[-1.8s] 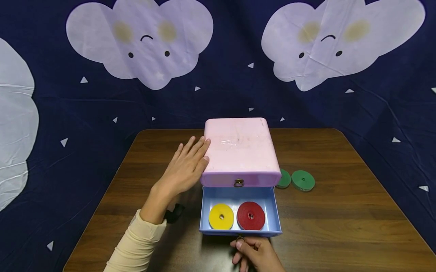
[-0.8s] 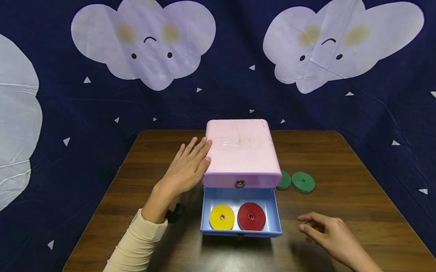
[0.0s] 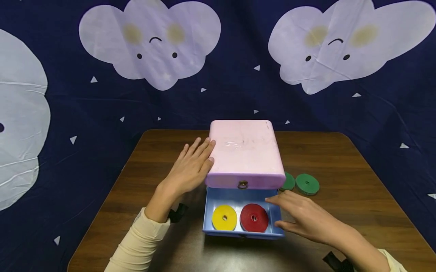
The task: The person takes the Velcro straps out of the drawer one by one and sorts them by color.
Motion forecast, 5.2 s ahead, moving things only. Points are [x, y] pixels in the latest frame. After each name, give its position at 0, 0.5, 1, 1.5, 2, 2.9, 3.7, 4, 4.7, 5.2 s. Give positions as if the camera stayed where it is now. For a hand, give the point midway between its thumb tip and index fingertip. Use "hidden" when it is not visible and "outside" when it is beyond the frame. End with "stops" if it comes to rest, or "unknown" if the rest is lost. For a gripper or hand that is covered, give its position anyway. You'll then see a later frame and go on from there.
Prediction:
red Velcro strap roll: [254, 218] [254, 218] [253, 218] [253, 219] [253, 221] [261, 214] [303, 192] [302, 192] [290, 202] [289, 202]
right hand: [270, 214] [259, 219] [255, 220] [253, 221] [253, 223] [261, 216] [307, 196] [303, 195] [293, 201] [290, 202]

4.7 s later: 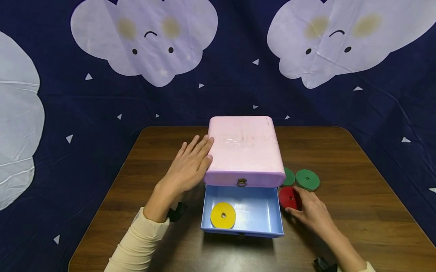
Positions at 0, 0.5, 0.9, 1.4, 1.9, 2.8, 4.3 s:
right hand: [292, 198] [289, 198] [292, 198] [302, 200] [265, 209] [227, 214] [223, 221]

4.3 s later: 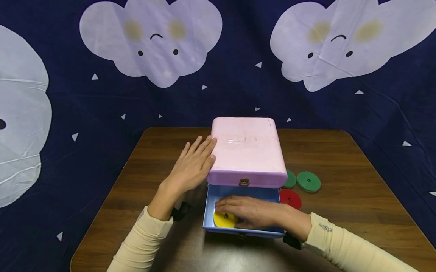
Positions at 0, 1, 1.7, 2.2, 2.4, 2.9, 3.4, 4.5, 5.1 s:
yellow Velcro strap roll: [225, 217] [240, 212] [296, 201] [307, 215] [303, 220] [299, 225] stops
right hand: [225, 220] [240, 217] [295, 205] [306, 216] [302, 220] [295, 228] [295, 228] [285, 245] [255, 253]

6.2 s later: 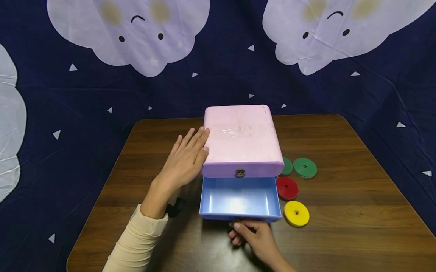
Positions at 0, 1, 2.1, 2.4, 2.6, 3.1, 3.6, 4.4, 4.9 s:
blue plastic drawer: [240, 199] [241, 189] [240, 181] stops
right hand: [233, 226] [236, 202] [236, 188] [238, 190] [242, 194] [245, 198] [241, 198] [235, 199] [236, 206]

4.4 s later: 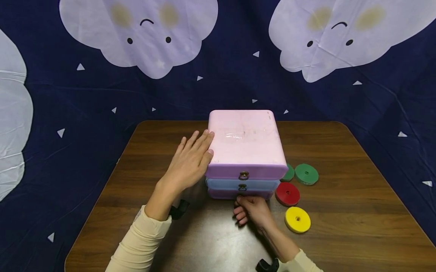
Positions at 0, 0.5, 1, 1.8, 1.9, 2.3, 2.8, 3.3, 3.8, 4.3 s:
purple plastic drawer: [240, 195] [241, 198] [241, 204] [243, 212] [243, 213] [243, 216] stops
right hand: [237, 202] [237, 210] [237, 221] [239, 239] [239, 241] [240, 249] [250, 261] [277, 251] [294, 223] [278, 218]

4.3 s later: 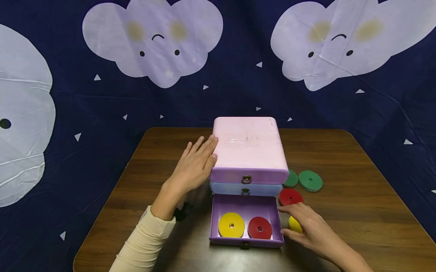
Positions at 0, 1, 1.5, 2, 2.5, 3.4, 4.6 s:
red Velcro strap roll: [260, 229] [260, 229] [260, 229] [261, 228] [267, 219] [289, 209] [321, 197]
right hand: [280, 222] [264, 228] [259, 228] [260, 228] [266, 220] [287, 210] [322, 197]

